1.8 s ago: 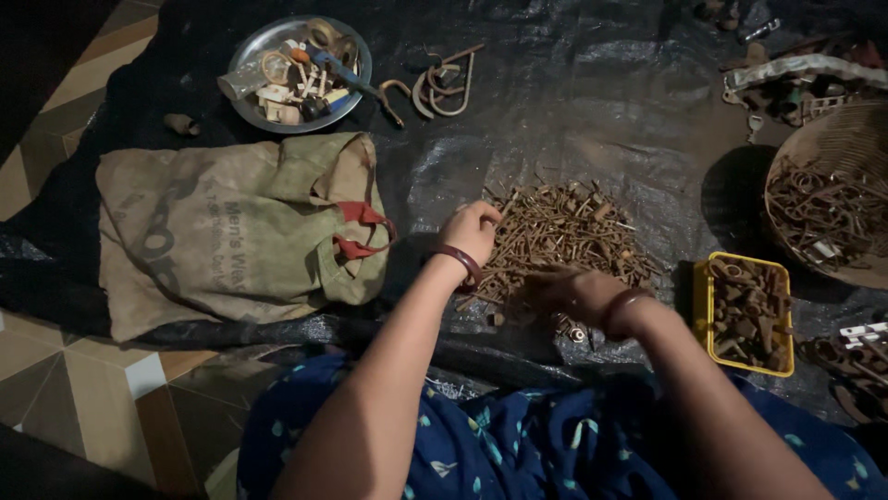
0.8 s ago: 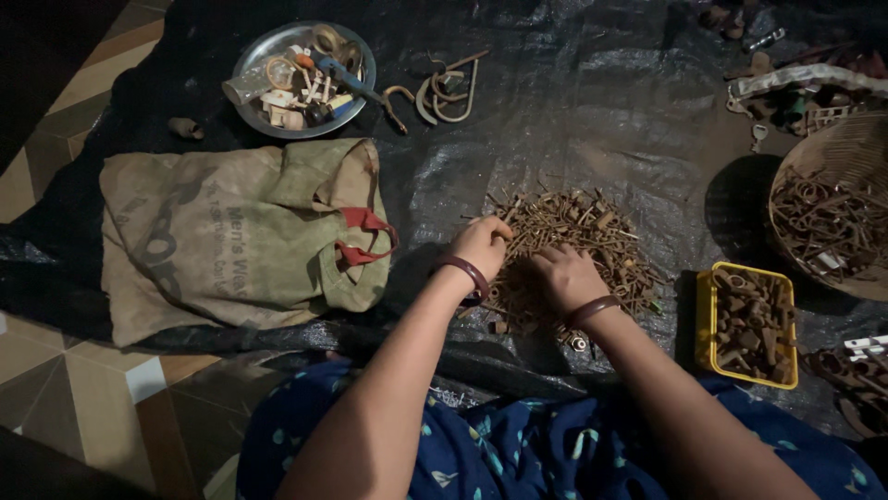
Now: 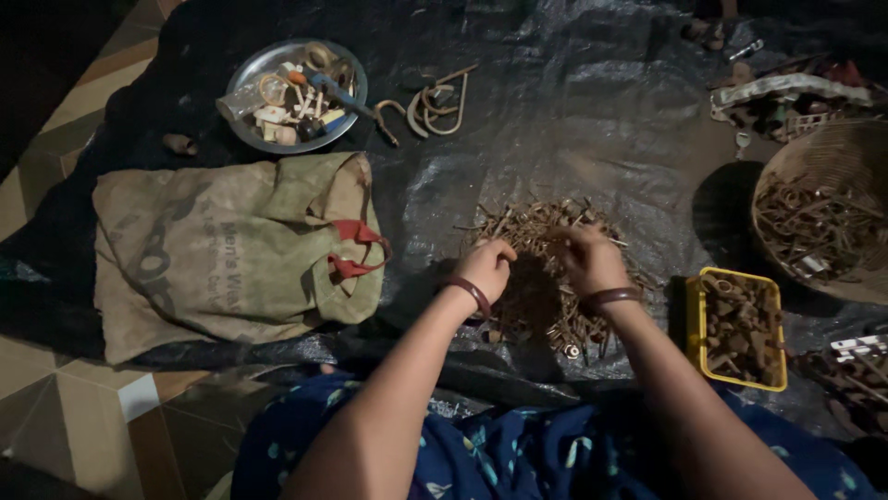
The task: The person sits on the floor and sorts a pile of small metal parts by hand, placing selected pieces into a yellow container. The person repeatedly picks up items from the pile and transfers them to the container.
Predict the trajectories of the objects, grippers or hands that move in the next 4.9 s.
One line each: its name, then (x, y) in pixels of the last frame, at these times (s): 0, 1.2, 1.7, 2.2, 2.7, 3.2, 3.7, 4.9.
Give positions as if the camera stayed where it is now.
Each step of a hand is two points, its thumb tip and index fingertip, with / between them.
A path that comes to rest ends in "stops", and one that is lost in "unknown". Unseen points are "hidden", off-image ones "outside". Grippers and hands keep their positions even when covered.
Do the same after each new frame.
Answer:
right hand: (563, 250)/(553, 234) (703, 218)/(697, 206) (554, 268)/(556, 233) (544, 272)/(542, 259) (599, 234)/(592, 212) (590, 230)/(597, 217) (585, 229)/(585, 211) (555, 221)/(547, 227)

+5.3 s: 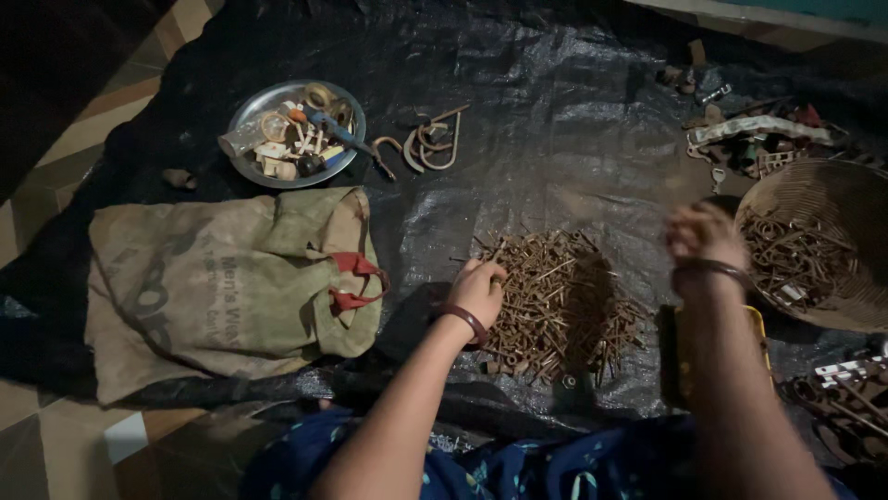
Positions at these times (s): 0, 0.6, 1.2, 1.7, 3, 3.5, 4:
left hand: (495, 284)/(501, 276) (495, 287)/(503, 281) (497, 290)/(502, 285) (496, 289)/(502, 283) (480, 282)/(478, 273) (482, 283)/(485, 275) (486, 282)/(491, 271)
right hand: (686, 231)/(685, 226) (594, 263)/(593, 247) (561, 252)/(559, 246) (577, 247)/(581, 241) (508, 260)/(504, 234) (541, 254)/(536, 244) (568, 271)/(569, 266)

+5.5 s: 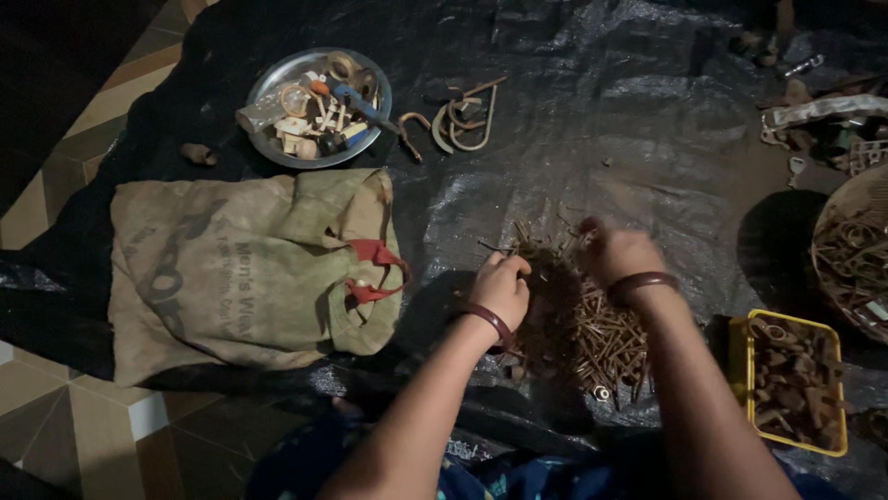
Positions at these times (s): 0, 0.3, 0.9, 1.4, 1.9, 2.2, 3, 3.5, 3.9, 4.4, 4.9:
left hand: (520, 280)/(524, 271) (522, 279)/(528, 269) (523, 281)/(530, 271) (519, 280)/(527, 271) (525, 279)/(532, 265) (513, 263)/(516, 246) (469, 195)/(457, 180) (477, 199)/(471, 185) (480, 210)/(481, 196) (490, 221)/(496, 212) (494, 225)/(500, 215)
right hand: (584, 251)/(591, 231) (638, 242)/(650, 229) (648, 268)/(648, 266) (713, 232)/(711, 225) (596, 231)/(591, 217) (596, 225)/(599, 210) (531, 230)/(531, 220) (587, 298)/(584, 279) (657, 290)/(654, 274) (620, 290)/(620, 271) (570, 297)/(573, 281)

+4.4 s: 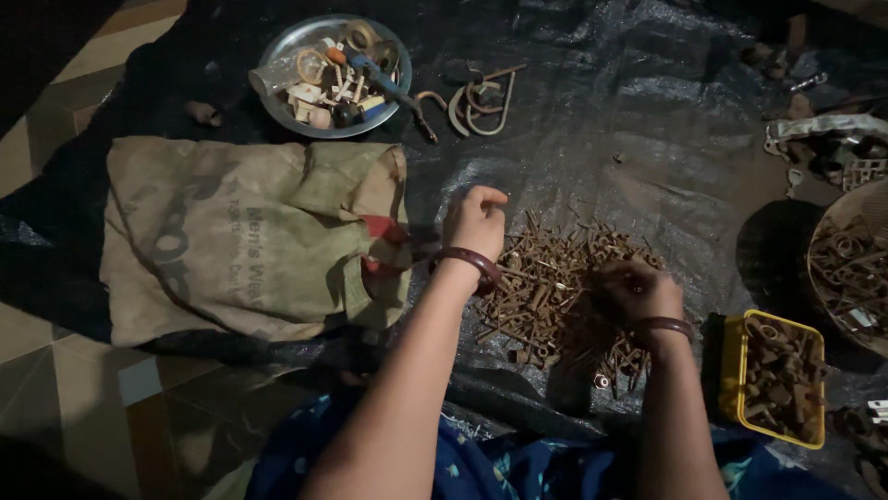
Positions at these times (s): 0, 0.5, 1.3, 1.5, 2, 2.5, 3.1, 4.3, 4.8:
green and beige cloth bag with red handles: (257, 240) (257, 240) (257, 240) (257, 240) (257, 240) (243, 223) (234, 226) (254, 232) (254, 232)
long thin pale metal bolt: hidden (548, 266) (559, 247) (554, 244) (537, 252) (526, 232) hidden hidden hidden
left hand: (495, 210)/(501, 201) (497, 214)/(503, 205) (529, 239)/(526, 244) (520, 243)/(522, 236) (527, 245)/(526, 239) (395, 219)/(389, 215) (373, 195)/(373, 194) (444, 237)/(445, 212) (477, 237)/(480, 220)
right hand: (608, 287)/(609, 269) (561, 291)/(564, 275) (590, 258)/(591, 251) (590, 259)/(597, 244) (531, 277)/(536, 252) (559, 212)/(533, 193) (616, 212)/(615, 199) (489, 262)/(484, 255) (488, 266)/(483, 254)

